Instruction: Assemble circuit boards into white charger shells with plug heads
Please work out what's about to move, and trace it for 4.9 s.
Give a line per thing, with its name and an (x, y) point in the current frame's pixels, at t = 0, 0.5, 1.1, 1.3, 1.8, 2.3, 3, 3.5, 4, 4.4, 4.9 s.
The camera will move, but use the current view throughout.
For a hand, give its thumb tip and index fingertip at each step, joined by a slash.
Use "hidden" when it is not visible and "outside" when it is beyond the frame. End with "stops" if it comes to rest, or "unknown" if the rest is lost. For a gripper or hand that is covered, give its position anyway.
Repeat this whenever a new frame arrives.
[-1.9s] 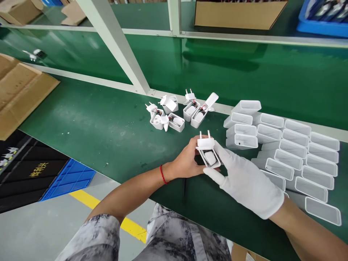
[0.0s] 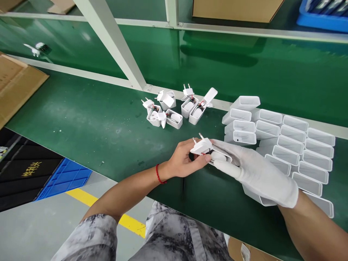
white charger shell with plug head: (211, 153) (211, 154) (214, 157) (212, 155) (212, 148) (237, 137) (229, 140) (216, 156) (211, 169) (226, 180) (225, 176)
left hand: (212, 158)/(213, 150) (212, 157)/(208, 156) (213, 160)/(215, 152) (212, 159)/(212, 155) (212, 149)/(204, 153) (205, 141)/(210, 148) (211, 159)/(216, 139) (213, 172)/(219, 155) (213, 184)/(223, 161) (197, 135)/(209, 142) (197, 135)/(201, 149)
right hand: (210, 155)/(200, 141) (211, 159)/(201, 141) (210, 153)/(201, 147) (210, 156)/(200, 145) (214, 156)/(208, 139) (253, 129)/(234, 125) (241, 135)/(236, 131) (220, 167)/(212, 159) (212, 175)/(207, 167) (215, 180)/(209, 172) unknown

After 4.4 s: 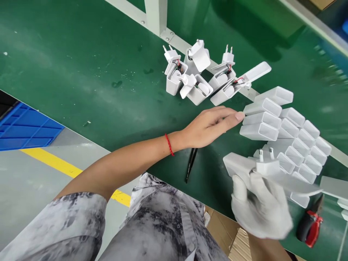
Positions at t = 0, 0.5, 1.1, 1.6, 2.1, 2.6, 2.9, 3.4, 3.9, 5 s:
white charger shell with plug head: (251, 170) (251, 166) (252, 161) (242, 158) (235, 154) (236, 154) (235, 158) (237, 155) stops
left hand: (250, 115)/(243, 127) (247, 115)/(231, 134) (250, 127)/(240, 140) (258, 127)/(244, 140) (237, 171)/(251, 145) (249, 168)/(247, 144) (249, 171)/(247, 148) (248, 170)/(249, 146) (244, 170)/(249, 148) (243, 170)/(249, 147)

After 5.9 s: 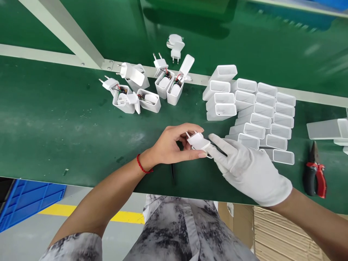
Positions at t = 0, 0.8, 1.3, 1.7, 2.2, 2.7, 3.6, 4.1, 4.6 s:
white charger shell with plug head: (201, 145) (214, 138) (239, 127) (231, 78) (224, 30) (181, 42) (187, 29) (184, 68) (180, 94)
left hand: (205, 157)/(204, 135) (191, 142)/(199, 106) (198, 138)/(204, 134) (203, 140)/(204, 139) (200, 148)/(199, 146) (201, 150)/(200, 145) (201, 149)/(196, 149) (200, 142)/(204, 142) (199, 143)/(203, 142)
right hand: (226, 152)/(206, 141) (218, 141)/(213, 124) (255, 117)/(224, 115) unknown

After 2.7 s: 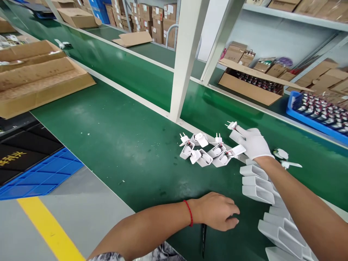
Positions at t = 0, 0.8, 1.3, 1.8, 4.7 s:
white charger shell with plug head: (238, 134) (248, 134) (241, 153) (232, 166) (227, 160)
left hand: (238, 223)/(235, 216) (237, 223)/(231, 219) (239, 215)/(240, 216) (236, 215)/(239, 215) outside
right hand: (240, 136)/(235, 128) (248, 136)/(246, 140) (242, 158)/(245, 146) (238, 169)/(229, 159) (281, 225)/(267, 218)

